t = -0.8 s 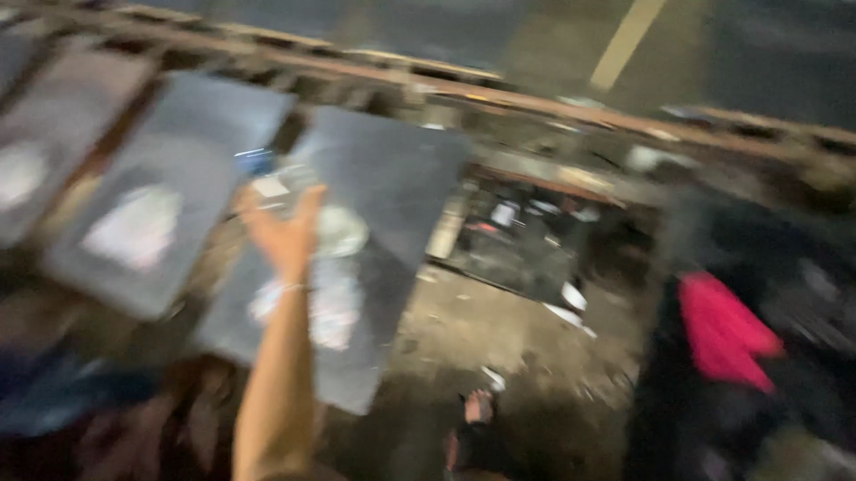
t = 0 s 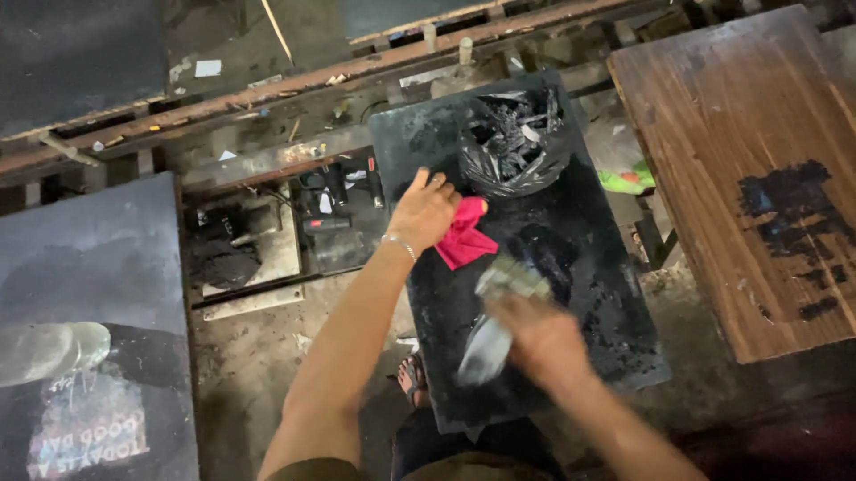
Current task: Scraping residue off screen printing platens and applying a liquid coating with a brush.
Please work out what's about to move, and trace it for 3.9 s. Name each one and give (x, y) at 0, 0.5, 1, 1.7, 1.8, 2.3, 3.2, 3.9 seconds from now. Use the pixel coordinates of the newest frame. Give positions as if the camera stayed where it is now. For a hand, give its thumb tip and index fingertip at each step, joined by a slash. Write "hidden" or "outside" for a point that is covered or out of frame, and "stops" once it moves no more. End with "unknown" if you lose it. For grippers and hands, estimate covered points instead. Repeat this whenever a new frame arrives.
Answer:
pink cloth with scraper blade: (463, 235) (335, 312) outside (342, 476) (352, 464) (367, 456) outside outside
wide brush with wrapped handle: (499, 318) (478, 251) (568, 282) (492, 448) (576, 388) (471, 335) (480, 444) (319, 451)
left hand: (447, 212)/(451, 204) (342, 333)/(322, 308) outside outside/(331, 479) outside/(336, 473) (362, 473)/(344, 454) outside/(362, 479) outside
right hand: (512, 332)/(495, 309) (491, 260)/(497, 260) (549, 299)/(552, 285) (521, 429)/(497, 415) (572, 399)/(559, 379) (496, 325)/(505, 325) (479, 428)/(460, 425) (338, 469)/(327, 448)

